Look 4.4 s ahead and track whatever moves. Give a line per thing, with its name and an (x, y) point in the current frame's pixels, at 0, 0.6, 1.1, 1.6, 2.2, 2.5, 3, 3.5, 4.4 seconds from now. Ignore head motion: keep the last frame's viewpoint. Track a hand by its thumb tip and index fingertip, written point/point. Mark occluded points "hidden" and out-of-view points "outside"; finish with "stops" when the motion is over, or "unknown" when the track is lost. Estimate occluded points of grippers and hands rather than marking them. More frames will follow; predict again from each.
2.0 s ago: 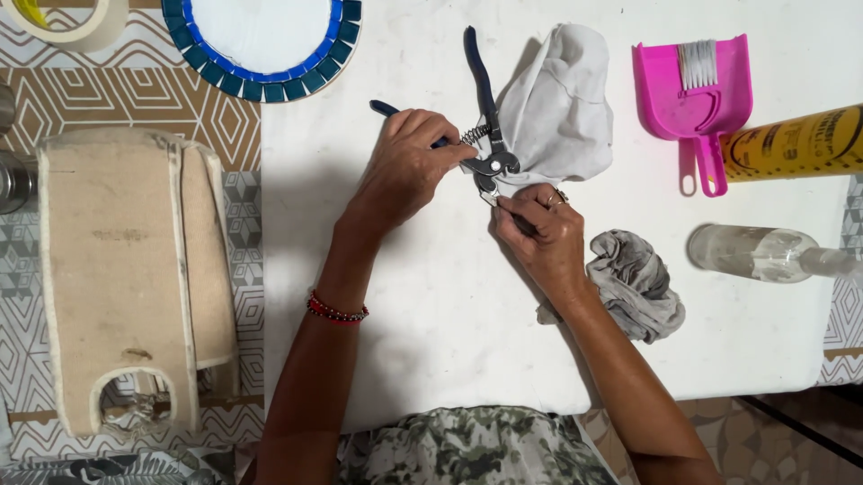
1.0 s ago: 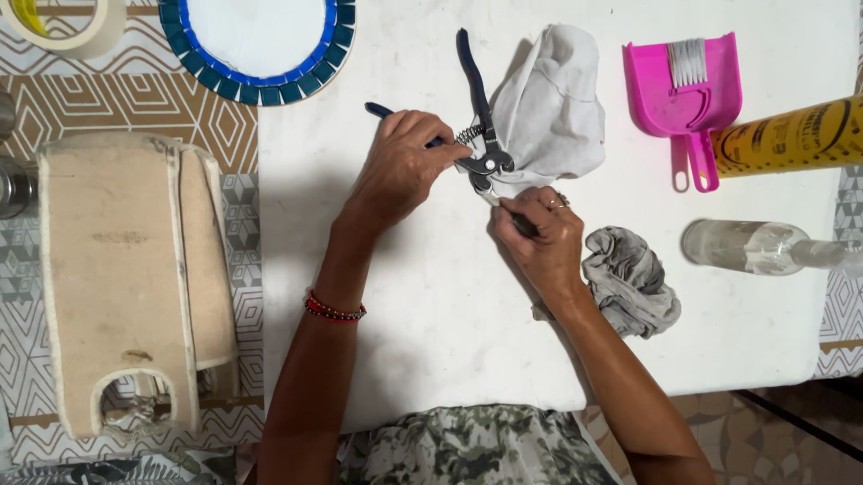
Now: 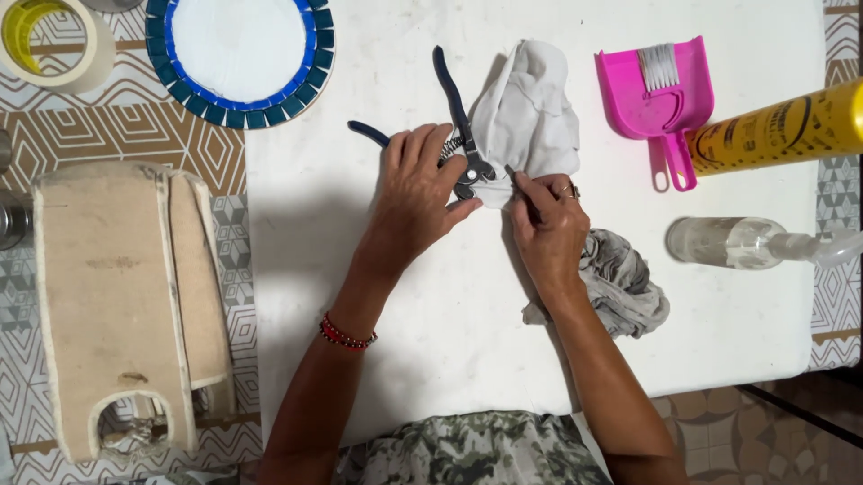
blue-handled tile nippers: (467, 167) (434, 167) (404, 138) (471, 206) stops
small dark-handled knife: (522, 190) (520, 193) (518, 196) (534, 243) (528, 243) (523, 240) (517, 248) (521, 245) (508, 254)
white cloth: (527, 121) (525, 129) (516, 138) (522, 126) stops
left hand: (475, 204)/(459, 162) (455, 207)/(449, 149) (441, 182)/(416, 124) (474, 242)/(485, 202) (473, 242)/(486, 202) (475, 241)/(487, 202) (473, 241)/(487, 201) (473, 242)/(486, 200) (476, 249)/(484, 201)
right hand: (521, 193)/(518, 176) (518, 198)/(512, 178) (519, 203)/(513, 185) (525, 238)/(526, 224) (514, 235)/(515, 225) (509, 235)/(510, 224) (504, 242)/(506, 231) (504, 240)/(505, 228) (493, 249)/(490, 237)

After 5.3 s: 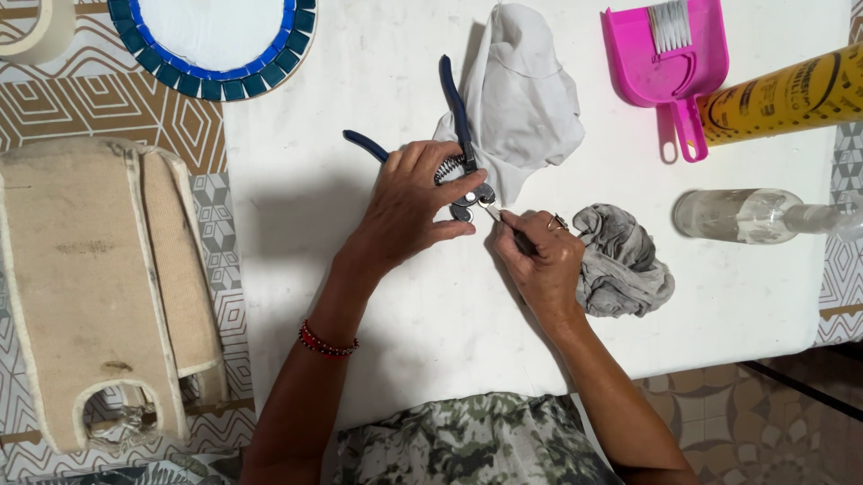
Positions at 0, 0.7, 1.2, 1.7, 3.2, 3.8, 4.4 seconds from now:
blue-handled tile nippers: (465, 189) (467, 189) (466, 190) (466, 189) (464, 187) (465, 189) (435, 186)
small dark-handled knife: (512, 232) (506, 232) (505, 233) (502, 235) (502, 231) (527, 221) (526, 206)
left hand: (473, 229)/(484, 178) (473, 228)/(483, 180) (472, 228)/(482, 180) (472, 228)/(484, 180) (471, 228)/(481, 178) (490, 223)/(465, 127) (444, 212)/(450, 121)
right hand: (500, 226)/(500, 218) (499, 226)/(498, 223) (498, 224)/(500, 227) (499, 228)/(502, 232) (495, 229)/(497, 227) (521, 221)/(520, 210) (527, 205)/(526, 205)

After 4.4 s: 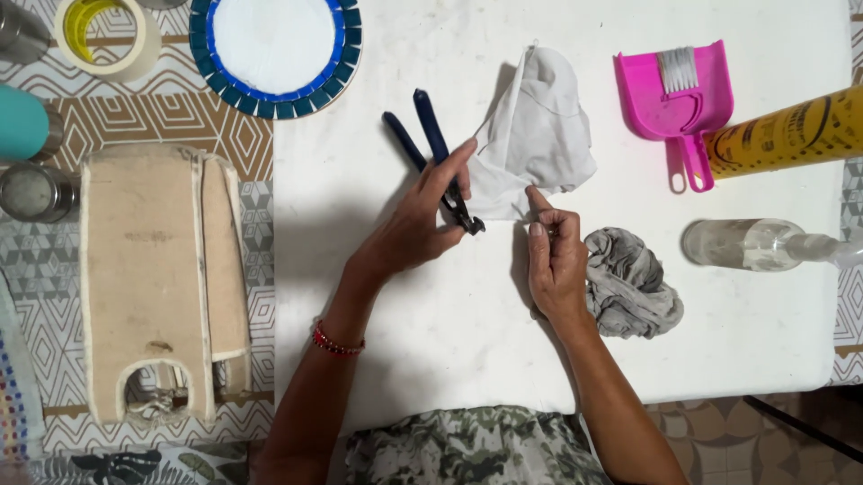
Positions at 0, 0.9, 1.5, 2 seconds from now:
blue-handled tile nippers: (454, 202) (457, 207) (419, 227) (432, 226)
small dark-handled knife: (538, 225) (526, 234) (531, 237) (524, 235)
left hand: (462, 227)/(471, 145) (483, 243)/(464, 138) (390, 157)/(424, 134) (406, 153)/(433, 135)
right hand: (538, 223)/(538, 224) (514, 233)/(522, 231) (518, 231)/(524, 231) (511, 231)/(520, 232)

